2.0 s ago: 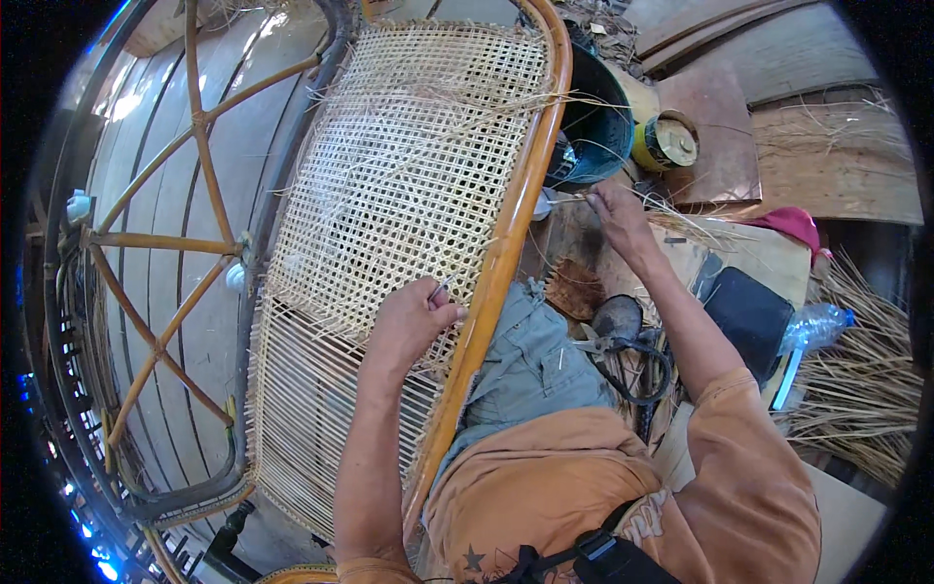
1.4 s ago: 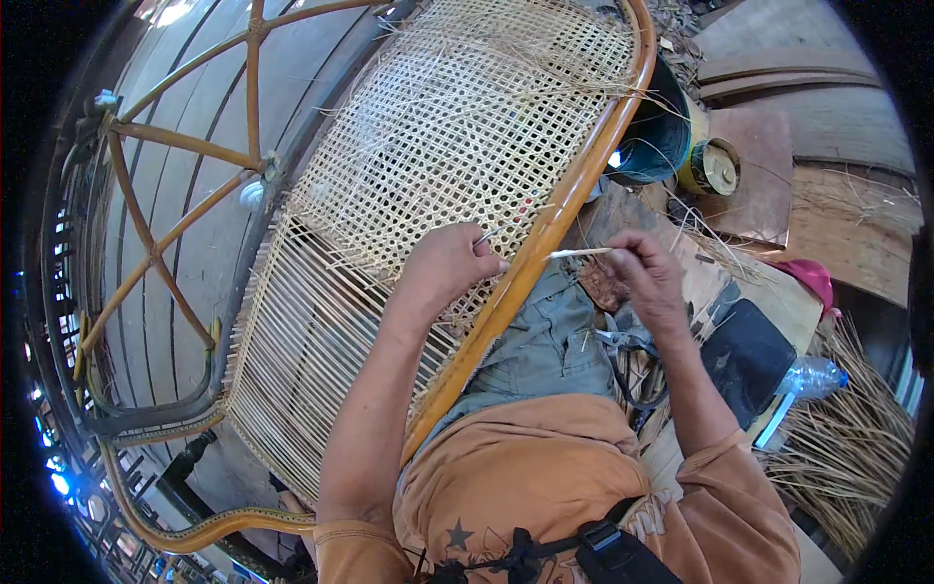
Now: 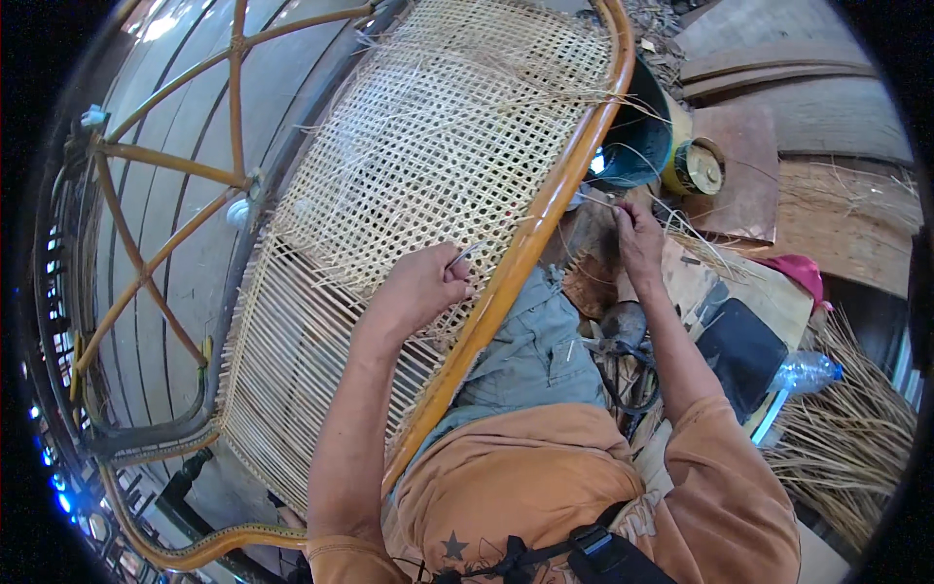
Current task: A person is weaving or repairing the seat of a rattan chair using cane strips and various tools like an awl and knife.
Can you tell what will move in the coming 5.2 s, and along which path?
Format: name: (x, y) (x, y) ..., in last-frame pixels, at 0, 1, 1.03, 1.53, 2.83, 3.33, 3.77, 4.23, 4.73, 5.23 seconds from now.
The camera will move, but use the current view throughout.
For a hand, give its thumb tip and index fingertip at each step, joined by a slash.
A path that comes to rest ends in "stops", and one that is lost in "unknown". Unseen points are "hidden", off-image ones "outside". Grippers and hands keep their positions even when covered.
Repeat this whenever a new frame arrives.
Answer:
knife with dark wrapped handle: hidden (554, 265) (557, 268) (543, 289) (526, 280) (523, 270) (605, 263) (593, 289) (563, 296) (601, 285)
left hand: (468, 290)/(455, 283) (455, 231)/(453, 238) (455, 243)/(452, 248) (476, 278)/(476, 270) (471, 282)/(472, 274) (469, 277)/(468, 269) (474, 276)/(463, 271) (468, 272)/(458, 272) (474, 267)/(462, 269) (484, 261)/(450, 258)
right hand: (618, 212)/(619, 205) (556, 280)/(548, 264) (563, 291)/(556, 270) (559, 309)/(557, 290) (546, 293)/(534, 271) (544, 278)/(538, 263) (621, 283)/(616, 271) (604, 306)/(596, 298) (569, 319)/(561, 296) (601, 293)/(587, 286)

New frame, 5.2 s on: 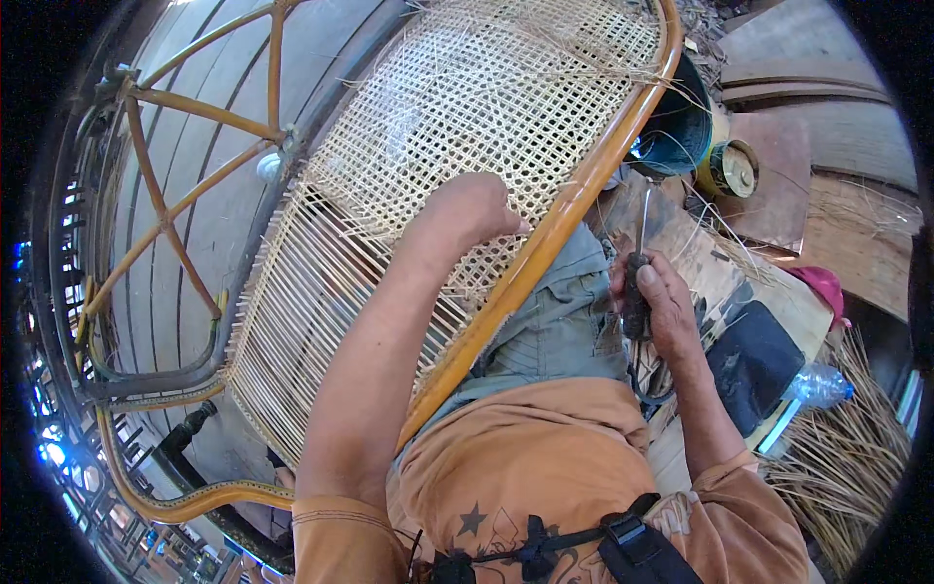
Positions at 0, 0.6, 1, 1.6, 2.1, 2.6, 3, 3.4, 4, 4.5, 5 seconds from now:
knife with dark wrapped handle: (638, 263) (622, 238) (625, 254) (555, 266) (564, 258) (561, 249) (549, 232) (570, 186) (578, 241) (561, 283) (560, 281)
left hand: (522, 226)/(488, 220) (521, 234)/(488, 225) (523, 251)/(502, 229) (516, 231)/(503, 220) (512, 224)/(502, 228) (512, 216)/(500, 225) (518, 216)/(499, 223) (519, 210)/(503, 223) (520, 236)/(497, 228) (518, 236)/(494, 226) (513, 241)/(508, 224)
right hand: (637, 269)/(623, 263) (593, 262)/(594, 235) (599, 270)/(598, 249) (536, 273)/(520, 250) (541, 265)/(526, 244) (539, 260)/(521, 242) (535, 252)/(519, 228) (532, 217)/(523, 194) (569, 256)/(572, 254) (556, 286)/(578, 310) (555, 281)/(571, 305)

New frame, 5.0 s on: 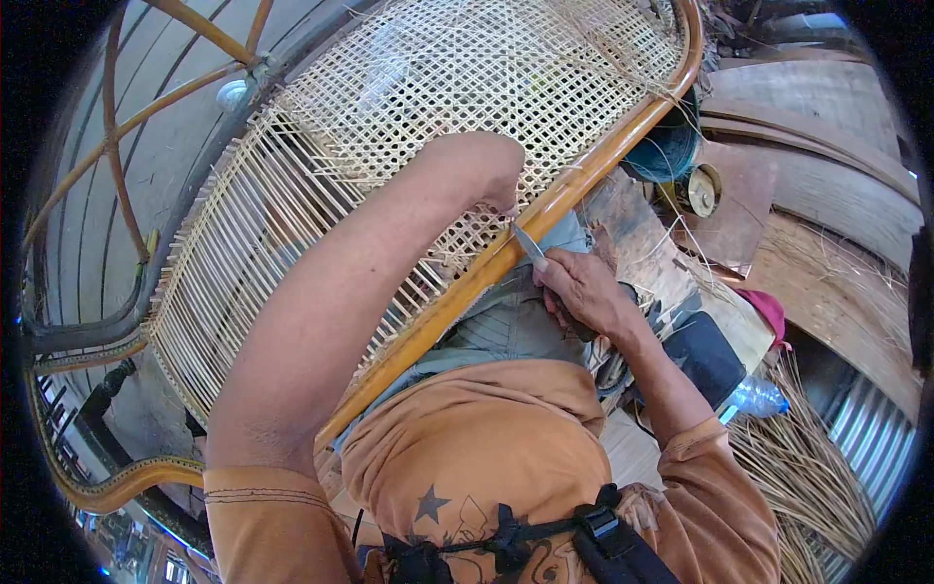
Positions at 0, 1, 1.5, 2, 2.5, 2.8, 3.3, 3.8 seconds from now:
knife with dark wrapped handle: (540, 261) (643, 331) hidden hidden hidden hidden hidden hidden
metal awl: hidden hidden hidden hidden (642, 316) (664, 257) (573, 205) (558, 200)
left hand: (497, 212)/(491, 194) (488, 196)/(462, 186) (447, 199)/(431, 189) (452, 325)/(445, 318) (479, 216)/(458, 211) (504, 198)/(465, 188) (502, 212)/(466, 194) (500, 211)/(472, 192)
right hand: (538, 260)/(545, 288) (636, 341)/(642, 332) (619, 360)/(628, 351) (588, 339)/(592, 337) (640, 320)/(646, 298) (690, 218)/(680, 187) (675, 134)/(632, 164) (647, 121)/(614, 151)

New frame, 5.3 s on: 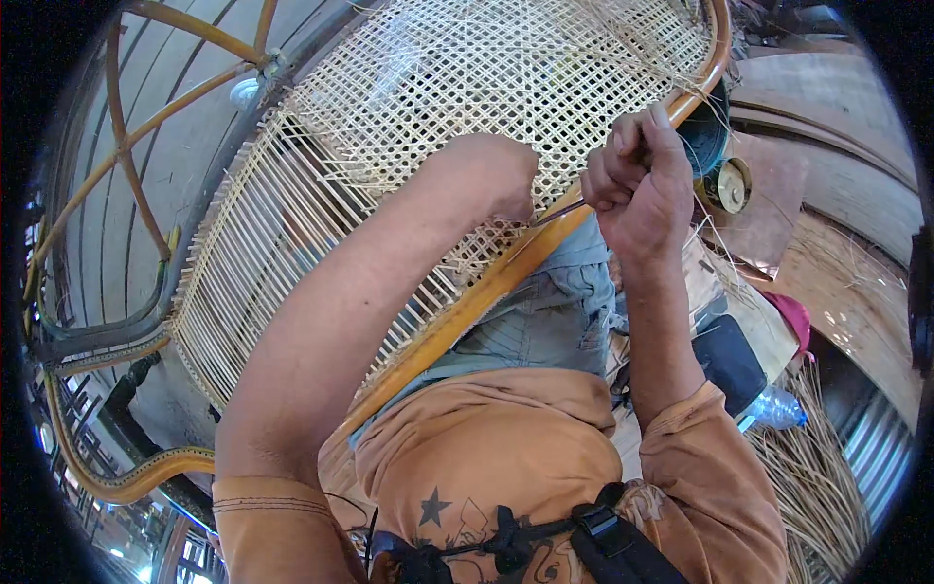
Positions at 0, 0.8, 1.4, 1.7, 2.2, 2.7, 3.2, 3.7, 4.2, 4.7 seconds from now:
metal awl: (575, 206) (556, 201) (553, 184) (590, 211) (584, 212) (579, 211) (578, 209) (553, 211) hidden hidden
left hand: (523, 211)/(496, 192) (512, 211)/(504, 189) (519, 200)/(510, 195) (512, 207)/(506, 200) (509, 216)/(501, 204) (507, 213)/(501, 204) (506, 201)/(503, 200) (549, 48)/(562, 55) (570, 169)/(546, 163) (552, 138)/(540, 132)
right hand: (660, 106)/(634, 155) (598, 92)/(585, 149) (579, 64)/(577, 111) (677, 129)/(656, 156) (679, 158)/(657, 176) (674, 164)/(654, 178) (666, 131)/(640, 163) (557, 95)/(542, 150) (448, 227)/(439, 206) (453, 206)/(450, 183)

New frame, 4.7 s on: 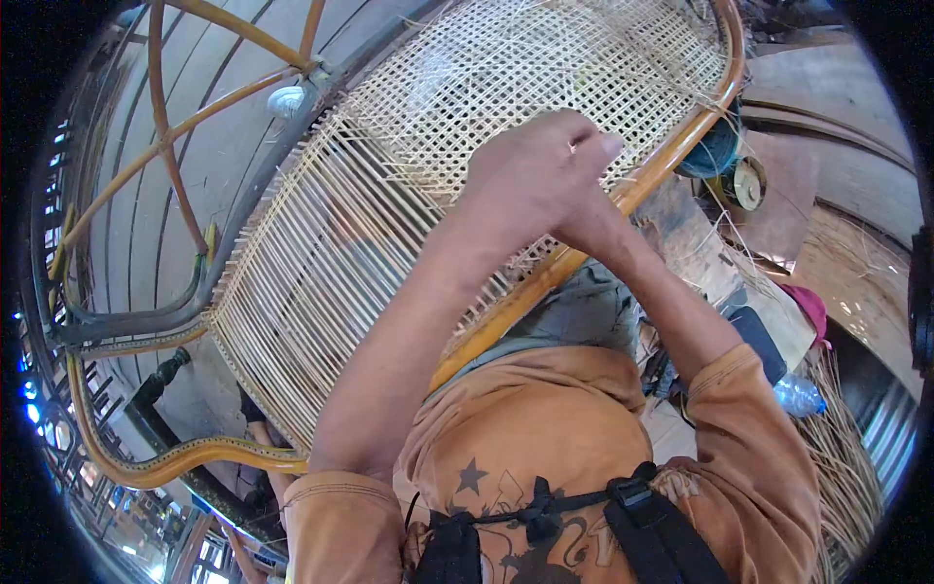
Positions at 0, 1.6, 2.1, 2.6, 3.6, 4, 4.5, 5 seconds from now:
black-handled scissors: hidden (636, 326) (635, 321) (665, 330) (596, 259) (594, 258) (592, 257) (657, 281)
left hand: (586, 139)/(575, 135) (543, 221)/(527, 225) (543, 218)/(536, 216) (555, 222)/(543, 215) (559, 225)/(548, 213) (556, 222)/(547, 211) stops
right hand: (502, 198)/(498, 179) (659, 351)/(669, 341) (644, 340)/(655, 322) (658, 336)/(662, 308) (594, 278)/(624, 290) (594, 281)/(625, 283) (595, 284)/(626, 279) (640, 300)/(656, 296)

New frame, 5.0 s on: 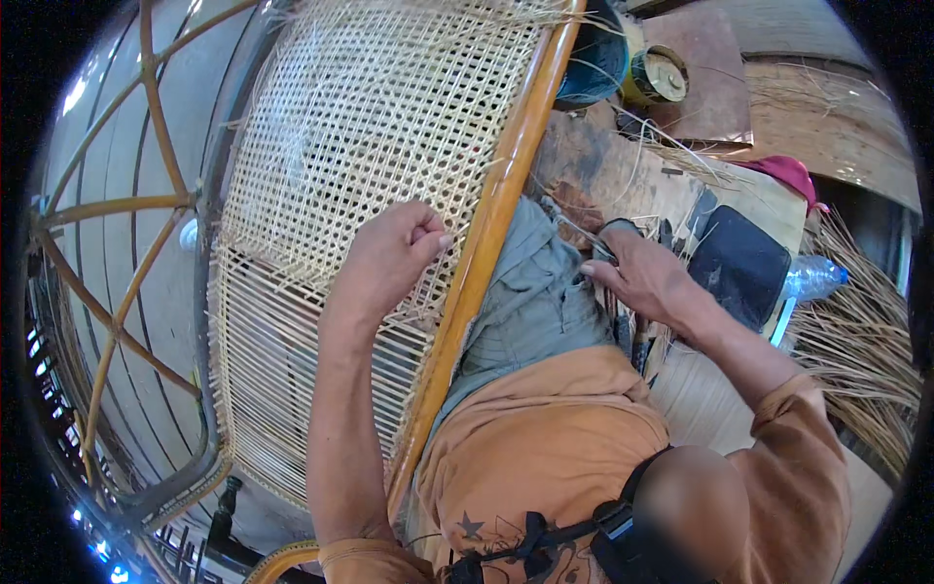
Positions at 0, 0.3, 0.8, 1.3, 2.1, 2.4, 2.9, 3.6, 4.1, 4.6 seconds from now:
thin white-tipped glue stick: hidden hidden hidden (549, 123) (529, 215) (499, 231) (486, 236) stops
black-handled scissors: (595, 241) (628, 301) (628, 301) (628, 301) hidden hidden hidden hidden hidden hidden
left hand: (442, 242)/(431, 240) (428, 238)/(422, 235) (420, 237)/(417, 235) (425, 233)/(420, 233) (435, 240)/(432, 235) (437, 240)/(432, 235) (446, 247)/(436, 241) stops
right hand: (584, 272)/(605, 254) (602, 220)/(605, 204) (551, 127)/(550, 120) (568, 118)/(565, 118) (570, 199)/(564, 213) (532, 216)/(533, 231) (518, 218)/(520, 234) (517, 219)/(524, 239) (515, 220)/(525, 241) (516, 231)/(512, 241)

